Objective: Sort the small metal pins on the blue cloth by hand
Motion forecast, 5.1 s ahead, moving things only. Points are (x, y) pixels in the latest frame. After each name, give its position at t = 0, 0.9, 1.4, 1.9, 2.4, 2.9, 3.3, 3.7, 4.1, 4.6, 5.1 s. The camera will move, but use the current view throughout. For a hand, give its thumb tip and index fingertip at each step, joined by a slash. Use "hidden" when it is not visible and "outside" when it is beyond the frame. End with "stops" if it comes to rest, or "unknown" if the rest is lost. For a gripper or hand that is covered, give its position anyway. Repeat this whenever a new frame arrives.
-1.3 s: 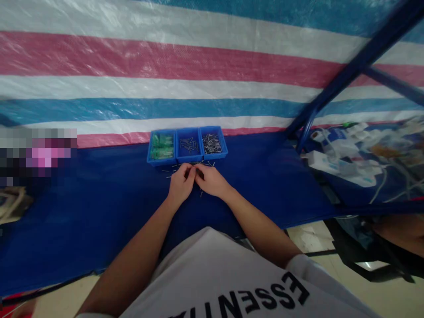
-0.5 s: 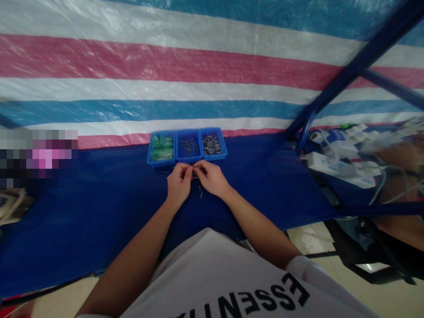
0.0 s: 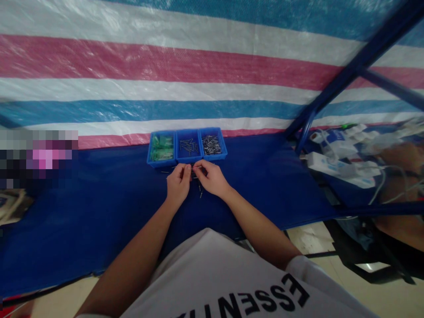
small metal pin: (192, 167) (190, 168) (193, 166) (195, 167) (197, 163) (215, 151) hidden hidden hidden hidden hidden
right hand: (194, 169)/(192, 171) (193, 170)/(190, 171) (194, 167)/(195, 167) (196, 163)/(198, 176) (196, 162)/(201, 176) (215, 148)/(211, 161) (198, 168)/(197, 166) (198, 176)/(194, 174) (200, 170)/(194, 169) (197, 166)/(195, 162) (193, 169)/(194, 166)

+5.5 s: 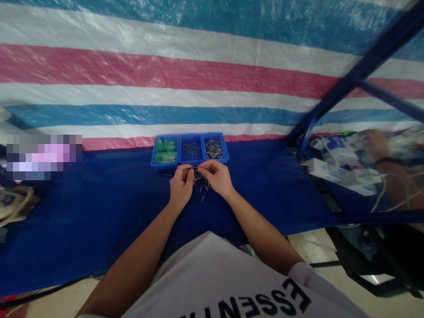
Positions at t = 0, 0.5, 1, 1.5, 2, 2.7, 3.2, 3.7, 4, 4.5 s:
left hand: (193, 170)/(191, 166) (191, 169)/(192, 174) (193, 170)/(192, 169) (192, 170)/(193, 173) (194, 170)/(193, 168) (189, 169)/(191, 180) (194, 169)/(193, 169) (192, 170)/(192, 181) (198, 173)/(196, 171) (196, 171)/(197, 172)
right hand: (198, 169)/(200, 167) (198, 169)/(197, 167) (200, 167)/(198, 168) (199, 167)/(199, 169) (199, 168)/(197, 167) (196, 170)/(196, 168) (198, 169)/(196, 167) (196, 173)/(192, 173) (199, 169)/(197, 169) (199, 168)/(201, 169)

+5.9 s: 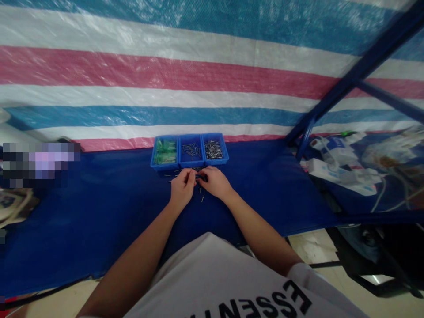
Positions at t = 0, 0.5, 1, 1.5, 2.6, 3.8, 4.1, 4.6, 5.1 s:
right hand: (199, 179)/(198, 177) (201, 177)/(198, 179) (202, 178)/(199, 179) (200, 175)/(197, 177) (199, 169)/(203, 167) (197, 170)/(201, 169) stops

